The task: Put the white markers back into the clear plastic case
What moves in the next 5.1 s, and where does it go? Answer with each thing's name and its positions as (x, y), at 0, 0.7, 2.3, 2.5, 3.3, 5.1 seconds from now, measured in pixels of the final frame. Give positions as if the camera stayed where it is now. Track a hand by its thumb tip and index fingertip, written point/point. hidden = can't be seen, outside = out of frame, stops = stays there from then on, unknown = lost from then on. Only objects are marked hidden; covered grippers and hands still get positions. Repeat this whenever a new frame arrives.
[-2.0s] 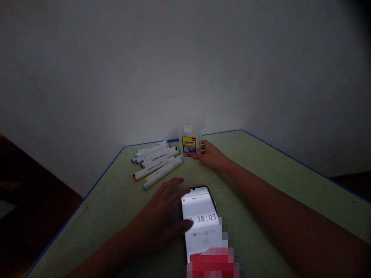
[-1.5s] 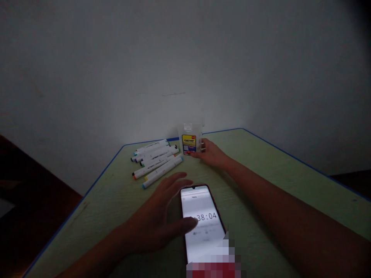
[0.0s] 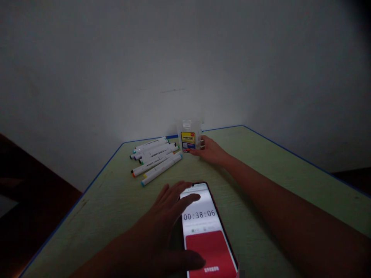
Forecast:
white marker with light blue ends: (162, 170) (162, 170) (162, 170) (162, 170) (158, 168) (171, 92)
left hand: (200, 258)/(198, 195) (188, 203)/(184, 180) unknown

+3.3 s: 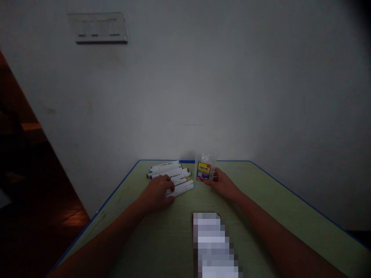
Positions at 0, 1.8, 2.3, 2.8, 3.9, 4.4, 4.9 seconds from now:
white marker with light blue ends: (177, 192) (198, 134) (201, 149) (200, 156) (196, 157) stops
clear plastic case with yellow label: (205, 168) hidden (200, 168) hidden (197, 170) stops
left hand: (172, 198)/(173, 193) (201, 139)/(199, 137) (202, 145)/(200, 140) (199, 152)/(199, 149) (197, 152)/(193, 147) stops

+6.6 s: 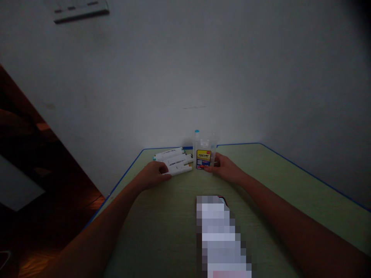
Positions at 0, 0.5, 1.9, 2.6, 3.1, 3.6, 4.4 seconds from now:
white marker with yellow ends: (176, 171) (175, 162) (173, 161) (173, 161) (174, 161) stops
left hand: (171, 176)/(167, 177) (171, 166)/(167, 163) (171, 160)/(168, 157) stops

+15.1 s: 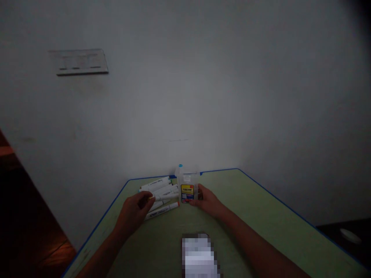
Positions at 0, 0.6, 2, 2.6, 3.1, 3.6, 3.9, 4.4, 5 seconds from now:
white marker with light blue ends: (181, 181) (189, 181) (198, 185) stops

